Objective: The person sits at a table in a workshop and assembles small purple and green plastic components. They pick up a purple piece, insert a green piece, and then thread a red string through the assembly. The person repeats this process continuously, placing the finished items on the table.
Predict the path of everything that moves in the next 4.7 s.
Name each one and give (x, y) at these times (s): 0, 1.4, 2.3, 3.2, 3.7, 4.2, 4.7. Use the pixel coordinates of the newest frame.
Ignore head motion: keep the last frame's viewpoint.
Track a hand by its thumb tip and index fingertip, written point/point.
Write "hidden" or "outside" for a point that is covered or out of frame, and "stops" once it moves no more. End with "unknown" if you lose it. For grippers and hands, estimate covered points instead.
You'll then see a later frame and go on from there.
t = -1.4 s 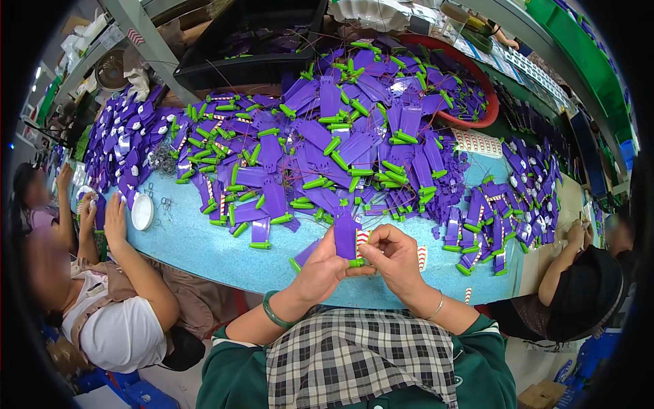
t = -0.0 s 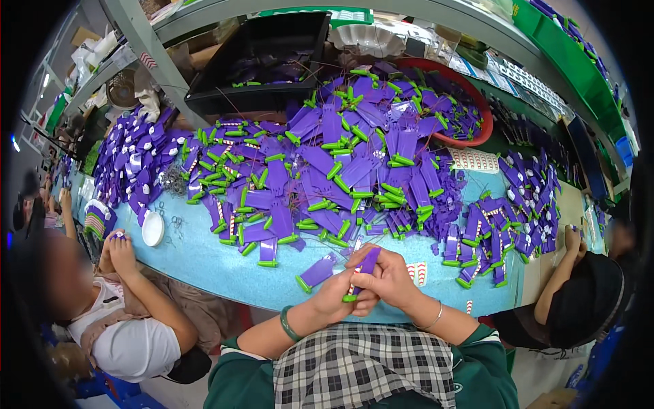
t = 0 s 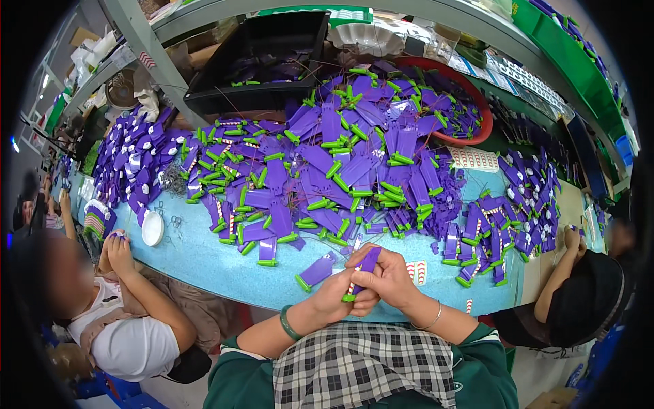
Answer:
purple plastic wing with green tip: (364, 271) (361, 281) (413, 256) (368, 282) (358, 281) (321, 248) (380, 277)
red and white chevron sticker: (354, 283) (369, 272) (425, 255) (376, 276) (356, 265) (334, 252) hidden
left hand: (361, 264)/(372, 288) (348, 282)/(351, 281) (355, 231)/(354, 223) (378, 292)/(378, 281) (356, 293)/(356, 288) (327, 242)/(332, 236) (385, 283)/(384, 278)
right hand: (353, 275)/(349, 264) (383, 293)/(383, 305) (417, 268)/(417, 245) (384, 299)/(380, 277) (412, 268)/(419, 265) (429, 252)/(431, 245) (389, 276)/(393, 272)

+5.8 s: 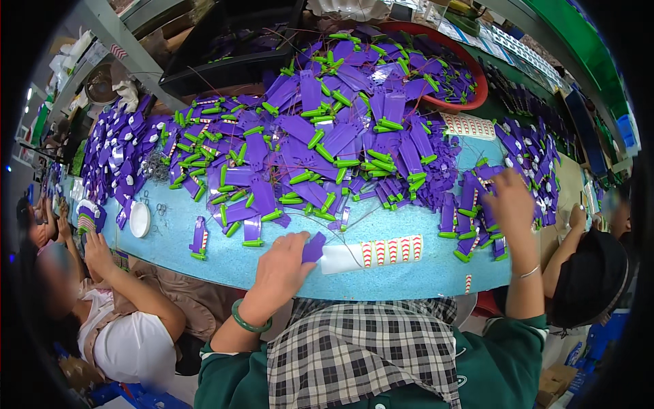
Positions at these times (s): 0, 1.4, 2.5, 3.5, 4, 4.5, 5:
purple plastic wing with green tip: (310, 251) (351, 231) (358, 245) (363, 259) (382, 268) (379, 270) (410, 232)
red and white chevron sticker: (367, 255) (371, 235) (373, 250) (371, 256) (388, 266) (383, 262) (417, 232)
left hand: (310, 262)/(305, 239) (354, 241)/(357, 216) (368, 261)/(372, 245) (353, 257)/(354, 257) (359, 268)/(368, 273) (355, 272)/(363, 272) (351, 225)/(340, 218)
right hand: (481, 201)/(486, 192) (369, 247)/(373, 244) (368, 252)/(382, 256) (382, 239)/(368, 232) (371, 246)/(375, 254) (382, 285)/(384, 304) (406, 240)/(399, 228)

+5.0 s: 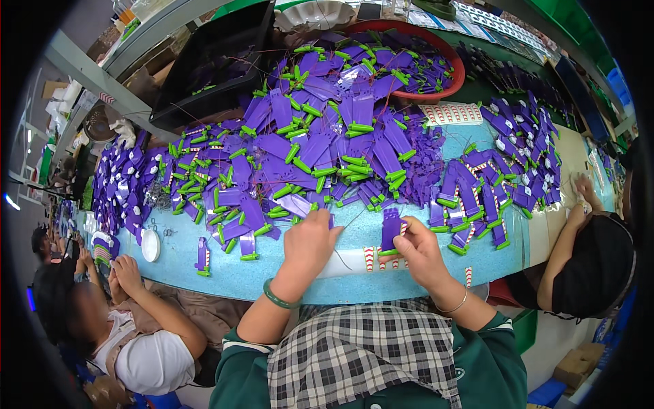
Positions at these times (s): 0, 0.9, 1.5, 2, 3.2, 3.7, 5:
purple plastic wing with green tip: (390, 232) (365, 221) (367, 238) (368, 262) (357, 254) (360, 274) (365, 257)
red and white chevron sticker: (403, 230) (390, 234) (381, 236) (375, 257) (370, 246) hidden hidden
small purple fin with green tip: (316, 209) (347, 238) (343, 236) (343, 253) (362, 245) hidden hidden
left hand: (340, 231)/(328, 226) (350, 242)/(353, 227) (344, 242)/(342, 231) (342, 262)/(343, 253) (357, 254)/(357, 246) (366, 280)/(366, 272) (374, 264)/(370, 258)
right hand: (393, 240)/(386, 229) (372, 235)/(363, 228) (379, 248)/(374, 227) (383, 266)/(369, 251) (369, 262)/(370, 247) (372, 281)/(377, 270) (375, 254)/(382, 248)

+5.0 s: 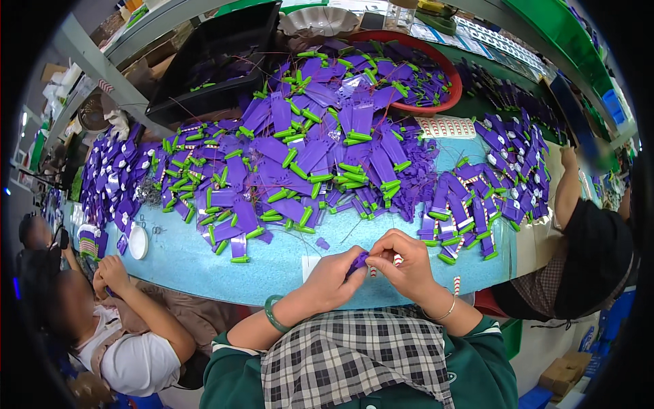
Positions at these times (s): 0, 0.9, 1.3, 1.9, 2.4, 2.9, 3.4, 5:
purple plastic wing with green tip: (358, 264) (374, 275) (460, 190) hidden hidden hidden hidden hidden
purple plastic wing with green tip: (246, 217) (246, 217) (251, 213) (339, 255) (328, 251) (336, 245) (337, 249) (359, 286)
red and white chevron sticker: (361, 266) (361, 266) (361, 266) (361, 270) (352, 246) (352, 248) (354, 251) (368, 277)
left hand: (367, 270)/(362, 265) (356, 258)/(347, 248) (259, 219)/(236, 199) (345, 260)/(347, 251) (347, 259)/(348, 258) (339, 256)/(344, 227) (352, 265)/(355, 245) (341, 282)/(347, 286)
right hand: (368, 260)/(374, 255) (388, 247)/(392, 246) (448, 206)/(449, 190) (362, 262)/(363, 258) (357, 257)/(360, 244) (350, 259)/(356, 257) (352, 260)/(361, 259) (349, 256)/(359, 271)

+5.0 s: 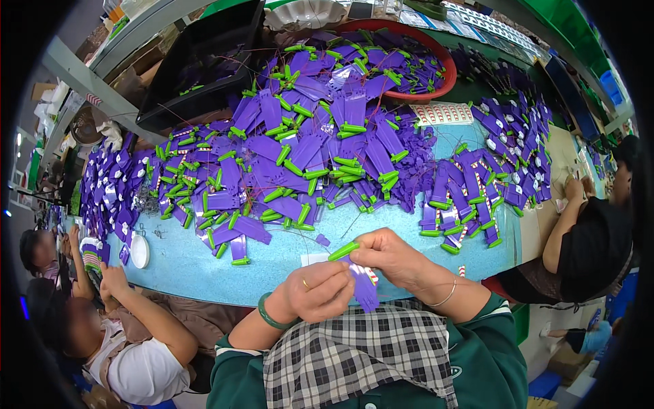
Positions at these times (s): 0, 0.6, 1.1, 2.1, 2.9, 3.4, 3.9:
purple plastic wing with green tip: (361, 283) (374, 246) (368, 237) (340, 277) (301, 238) (356, 258) (360, 263)
red and white chevron sticker: (370, 274) (377, 252) (382, 236) (350, 279) (313, 242) hidden hidden
small purple fin with green tip: hidden hidden (333, 224) (360, 287) hidden hidden hidden
left hand: (343, 280)/(349, 284) (355, 251)/(352, 242) (330, 235)/(326, 223) (350, 284)/(350, 278) (306, 233)/(313, 228) (365, 265)/(361, 260) (368, 265)/(366, 267)
right hand: (350, 253)/(361, 267) (378, 253)/(374, 245) (378, 249)/(372, 225) (368, 289)/(355, 272) (408, 207)/(411, 203) (364, 254)/(368, 246) (363, 257)/(371, 254)

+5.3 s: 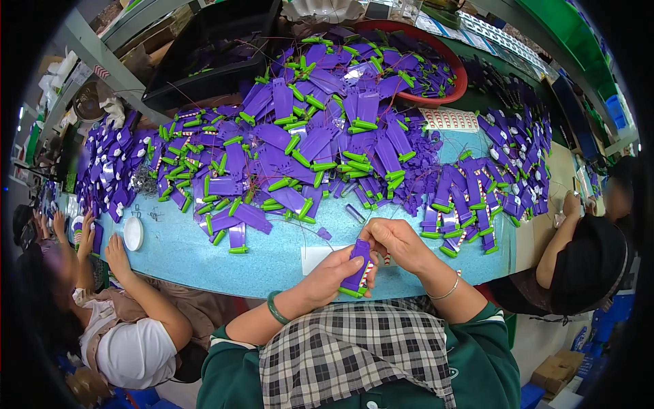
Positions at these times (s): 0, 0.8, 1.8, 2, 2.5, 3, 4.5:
purple plastic wing with green tip: (357, 269) (357, 258) (362, 267) (420, 236) hidden hidden hidden
purple plastic wing with green tip: (223, 187) (223, 187) (223, 187) (223, 187) (218, 186) (347, 246) (347, 242)
red and white chevron sticker: (366, 275) hidden (371, 272) (429, 241) hidden hidden hidden
left hand: (363, 257)/(376, 261) (364, 261)/(365, 266) (372, 264)/(378, 260) (316, 239)/(316, 223) (221, 191)/(220, 179) (351, 250)/(353, 239) (353, 248)/(360, 243)
right hand: (369, 227)/(364, 244) (360, 248)/(368, 253) (367, 238)/(371, 241) (430, 211)/(431, 214) (391, 252)/(389, 236) (372, 256)/(373, 250) (378, 254)/(380, 247)

